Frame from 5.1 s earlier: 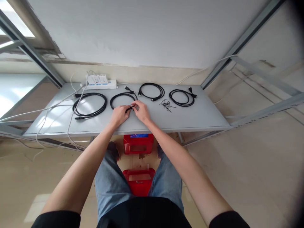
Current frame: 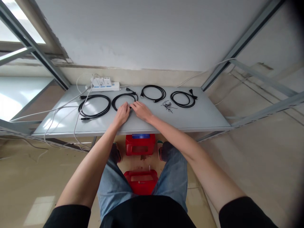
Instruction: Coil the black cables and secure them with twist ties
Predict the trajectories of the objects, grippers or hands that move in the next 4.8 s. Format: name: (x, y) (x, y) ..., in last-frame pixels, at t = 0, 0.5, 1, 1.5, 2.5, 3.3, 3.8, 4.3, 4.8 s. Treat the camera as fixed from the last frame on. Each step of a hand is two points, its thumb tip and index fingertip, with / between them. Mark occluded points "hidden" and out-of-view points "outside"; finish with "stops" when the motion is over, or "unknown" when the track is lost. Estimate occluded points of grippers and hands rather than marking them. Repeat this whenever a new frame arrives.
right hand: (136, 108)/(131, 108) (133, 107)/(133, 108) (134, 107)/(133, 107) (134, 108)/(133, 108) (135, 108)/(133, 107) (134, 108)/(132, 108) (133, 108)/(135, 110) (137, 104)/(139, 104) (133, 104)/(137, 105)

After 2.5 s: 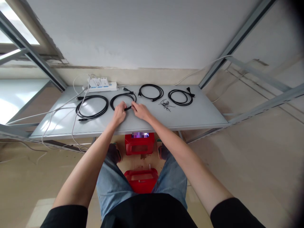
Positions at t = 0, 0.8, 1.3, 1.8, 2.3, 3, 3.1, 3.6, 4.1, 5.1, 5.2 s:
right hand: (133, 108)/(130, 107) (132, 108)/(130, 108) (131, 107)/(133, 110) (135, 104)/(137, 104) (131, 104)/(134, 105) (130, 106)/(133, 108) (130, 106)/(133, 108) (134, 106)/(134, 108) (134, 108)/(132, 110) (133, 105)/(132, 108) (135, 105)/(133, 107)

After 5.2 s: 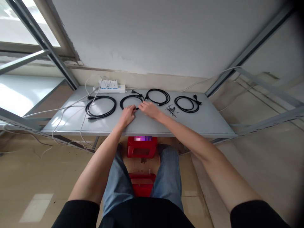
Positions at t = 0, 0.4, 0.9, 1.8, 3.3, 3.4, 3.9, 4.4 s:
coiled black power cable: (132, 103) (132, 103) (132, 103) (132, 103) (133, 103) (133, 103) (135, 106) (130, 111)
left hand: (134, 111)/(137, 111) (134, 111)/(137, 112) (134, 111)/(137, 112) (134, 111)/(136, 111) (138, 113)/(137, 111) (138, 112)/(137, 111) (138, 115)/(136, 116) (117, 121)/(123, 121)
right hand: (142, 108)/(140, 110) (141, 108)/(140, 109) (139, 109)/(141, 109) (139, 110)/(140, 111) (163, 113)/(160, 113) (172, 116)/(168, 114) (184, 115)/(181, 113) (184, 114)/(181, 110)

